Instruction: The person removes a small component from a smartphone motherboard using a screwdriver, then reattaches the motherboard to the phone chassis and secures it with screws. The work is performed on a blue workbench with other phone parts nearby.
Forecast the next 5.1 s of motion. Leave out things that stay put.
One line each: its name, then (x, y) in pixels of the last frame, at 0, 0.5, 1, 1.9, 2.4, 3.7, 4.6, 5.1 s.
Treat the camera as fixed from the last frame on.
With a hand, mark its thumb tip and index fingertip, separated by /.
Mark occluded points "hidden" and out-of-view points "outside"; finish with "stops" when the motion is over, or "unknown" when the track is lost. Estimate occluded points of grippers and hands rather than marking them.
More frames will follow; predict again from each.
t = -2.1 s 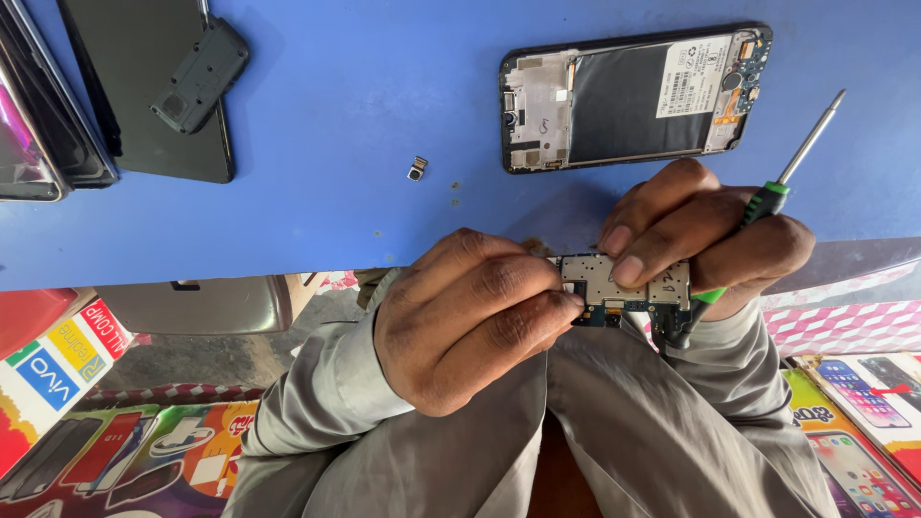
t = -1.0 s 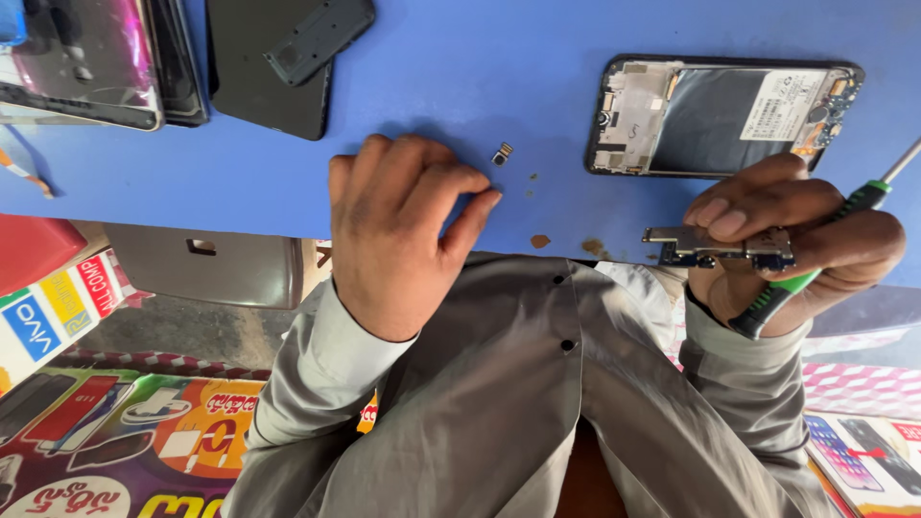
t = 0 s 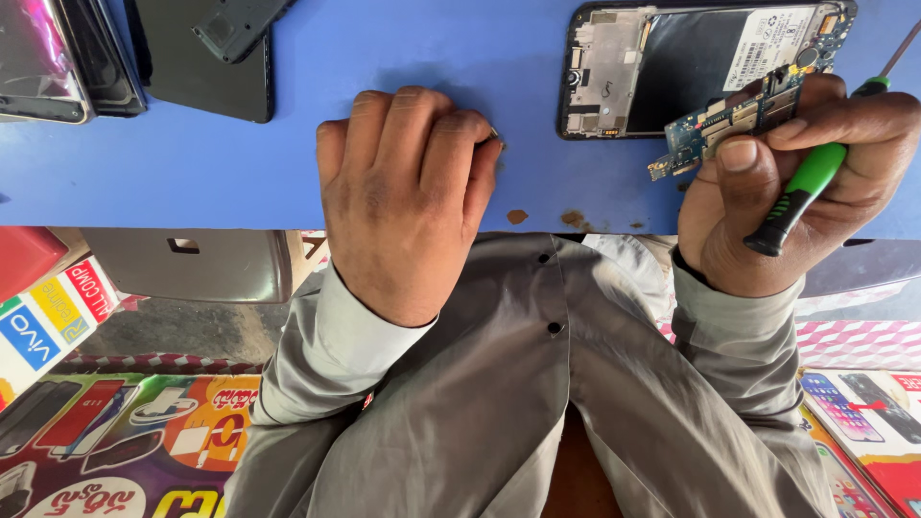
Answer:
phone motherboard: (727, 122) (730, 129) (730, 132) (735, 133) (730, 133) (723, 138) stops
larger camera module: (495, 137) hidden hidden (595, 119) (591, 123) hidden hidden hidden
left hand: (494, 143)/(478, 129) (584, 179)/(595, 139) (606, 129)/(603, 121) (582, 141)/(582, 118) (562, 149)/(579, 117) (591, 130)/(592, 107) (582, 127)/(597, 96) (576, 136)/(596, 116)

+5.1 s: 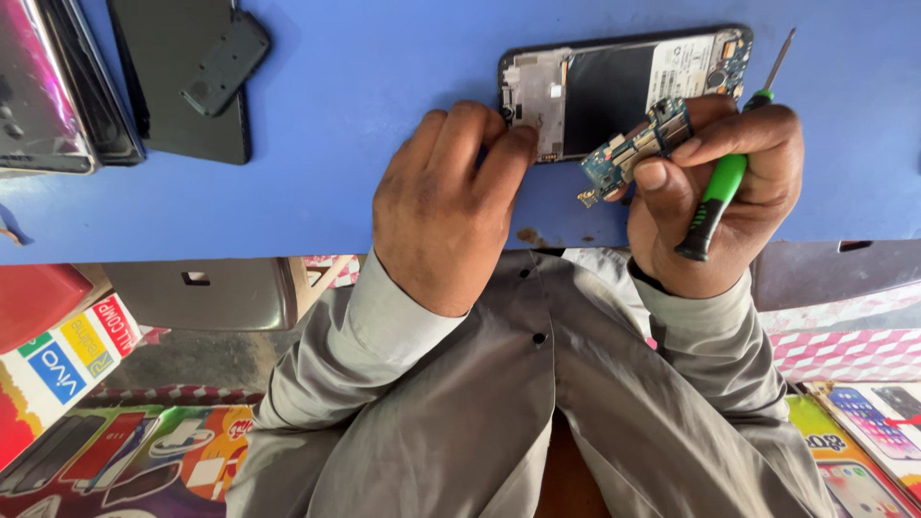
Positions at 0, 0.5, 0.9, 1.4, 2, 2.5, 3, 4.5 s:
phone motherboard: (638, 151) (637, 153) (655, 340) (615, 412) (612, 390) (613, 385) (613, 380) (619, 376)
green and black screwdriver: (738, 148) (738, 151) (859, 398) (803, 514) (792, 427) (790, 426) (784, 414) (788, 389)
left hand: (512, 154)/(523, 136) (524, 151)/(525, 146) (537, 252)/(537, 230) (537, 405)/(538, 399) (528, 390)/(548, 357) (532, 387)/(556, 357) (566, 366)/(549, 349) (560, 374)/(551, 352)
right hand: (650, 170)/(702, 156) (647, 181)/(701, 163) (641, 340)/(723, 357) (628, 398)/(695, 437) (643, 419)/(680, 402) (622, 401)/(675, 396) (612, 392)/(675, 389) (629, 393)/(688, 382)

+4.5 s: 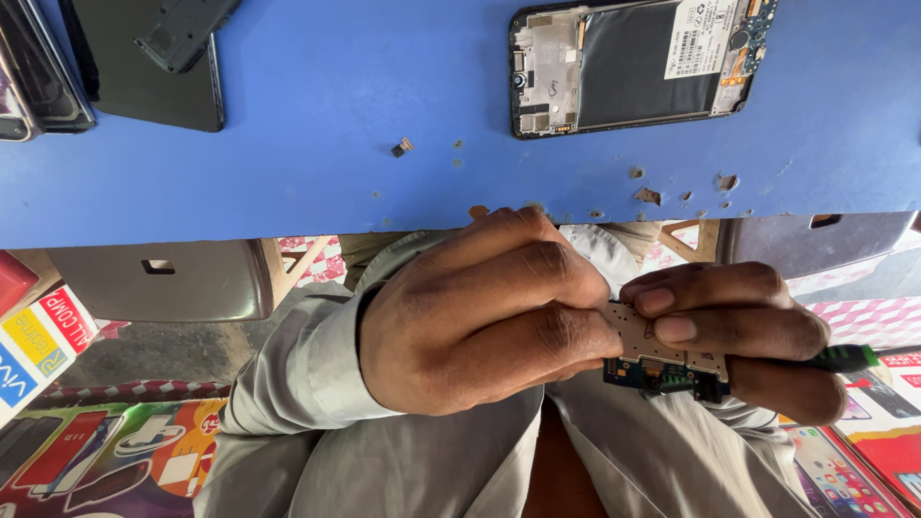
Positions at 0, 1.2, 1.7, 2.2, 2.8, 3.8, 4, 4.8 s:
green and black screwdriver: (838, 360) (838, 350) (829, 360) (835, 401) (815, 392) (763, 214) (799, 200) (768, 213)
left hand: (604, 354)/(604, 330) (596, 342)/(612, 320) (592, 332)/(613, 332) (628, 330)/(637, 306) (607, 320)/(602, 327) (405, 157)/(388, 116) (392, 158)/(394, 132) (407, 175)/(411, 153)
right hand: (664, 371)/(722, 358) (661, 346)/(730, 353) (646, 368)/(713, 360) (652, 372)/(712, 371) (632, 342)/(701, 360) (666, 199)/(729, 184) (662, 207)/(718, 189) (618, 198)/(674, 204)

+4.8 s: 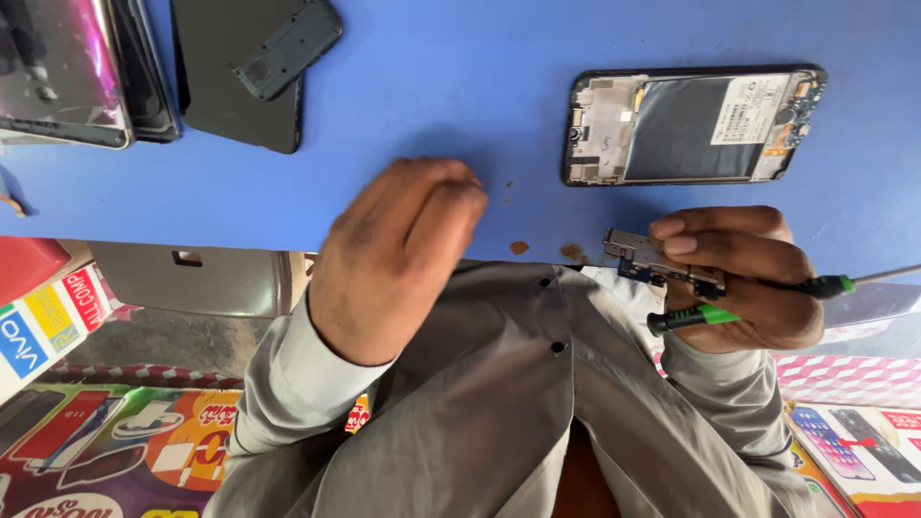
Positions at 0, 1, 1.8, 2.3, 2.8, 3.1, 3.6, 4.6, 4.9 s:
phone motherboard: hidden (649, 274) (650, 278) (650, 277) (653, 279) (654, 279) (659, 273) (626, 267) (628, 267)
green and black screwdriver: (799, 292) (801, 300) (802, 300) (795, 297) (799, 298) (800, 298) (805, 304) (760, 327) (763, 328)
left hand: (460, 218)/(470, 200) (605, 286)/(607, 257) (601, 296)/(601, 269) (594, 299)/(597, 273) (605, 290)/(605, 279) (603, 286)/(602, 284) (620, 269)/(612, 254) (588, 261)/(582, 260) (589, 255)/(586, 254)
right hand: (656, 259)/(708, 271) (639, 297)/(692, 285) (659, 323)/(702, 296) (649, 318)/(697, 292) (642, 312)/(688, 289) (651, 311)/(689, 288) (637, 298)/(698, 293) (609, 293)/(661, 294) (614, 298)/(664, 295)

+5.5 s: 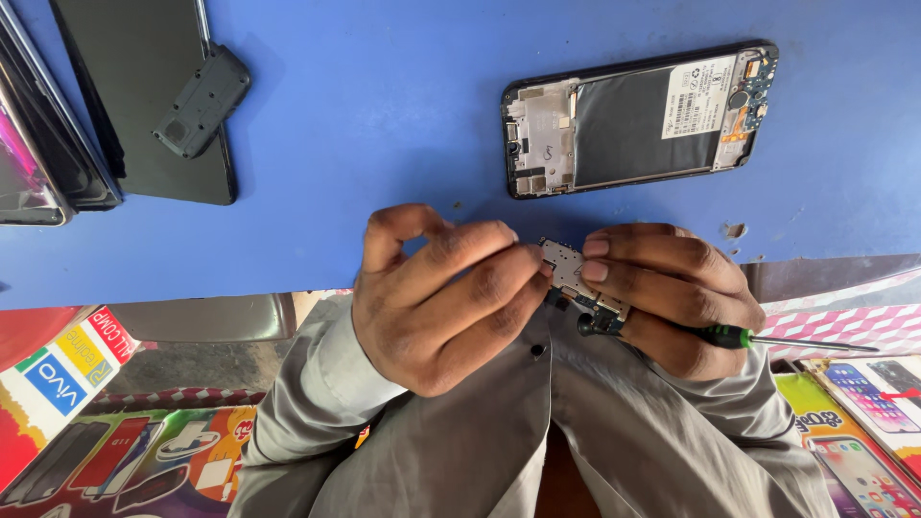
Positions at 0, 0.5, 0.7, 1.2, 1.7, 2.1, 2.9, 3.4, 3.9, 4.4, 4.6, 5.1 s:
phone motherboard: (581, 285) (589, 289) (588, 293) (603, 252) (565, 211) (543, 156) (517, 159) (523, 153) (523, 141) (519, 135) (515, 129) (532, 141)
green and black screwdriver: (727, 337) (738, 329) (732, 336) (750, 276) (728, 191) (661, 148) (616, 161) (650, 158) (674, 165) (626, 192) (625, 193) (736, 160)
open phone chassis: (638, 119) (638, 119) (638, 119) (638, 119) (638, 119) (638, 119) (638, 119) (638, 119) (638, 119) (638, 119) (638, 113) (620, 128)
left hand: (532, 282)/(539, 274) (544, 273)/(538, 261) (541, 269)/(544, 261) (547, 285)/(532, 237) (495, 263)/(474, 215) (480, 252)/(462, 207) (491, 225)/(481, 163) (488, 214)/(481, 155) (481, 193)/(483, 139) (484, 180)/(486, 127) (500, 183)/(510, 120) (505, 169)/(501, 142)
right hand: (581, 315)/(629, 312) (598, 326)/(646, 316) (592, 323)/(639, 319) (591, 247)/(642, 262) (595, 196)/(626, 181) (581, 155)/(586, 129) (561, 177)/(553, 146) (553, 171)/(552, 144) (588, 126)/(558, 132) (545, 131)/(531, 135) (547, 142)/(541, 143) (643, 114)/(629, 128)

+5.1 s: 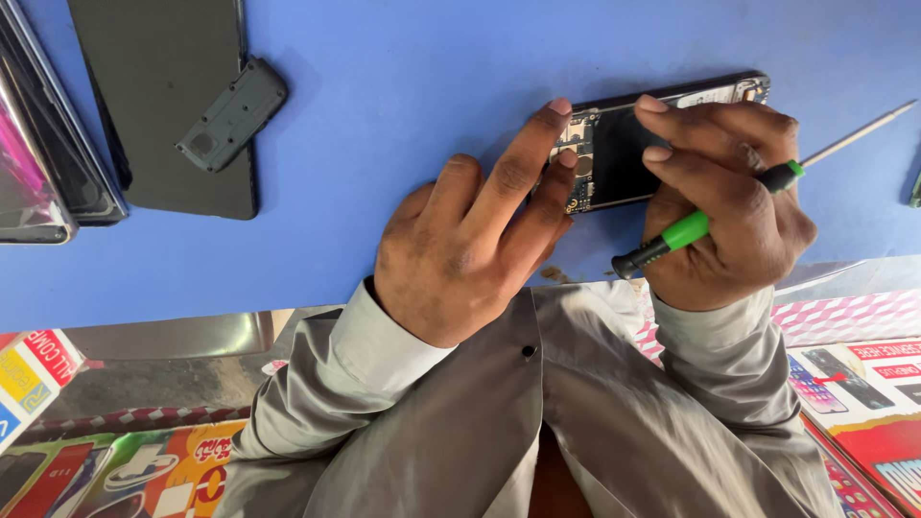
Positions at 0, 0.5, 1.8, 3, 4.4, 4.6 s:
green and black screwdriver: (763, 184) (738, 160) (739, 126) (699, 126) (754, 126) (755, 114)
open phone chassis: (636, 148) (631, 150) (627, 152) (619, 155) (631, 147) (633, 147)
left hand: (543, 186)/(546, 162) (555, 207)/(558, 134) (550, 222)/(558, 142) (558, 224)/(564, 145) (548, 208)/(546, 140) (551, 207)/(550, 142)
right hand: (674, 140)/(668, 153) (618, 135)/(636, 138) (642, 138)/(639, 132) (618, 143)/(609, 134) (613, 122)/(641, 121) (618, 115)/(646, 116)

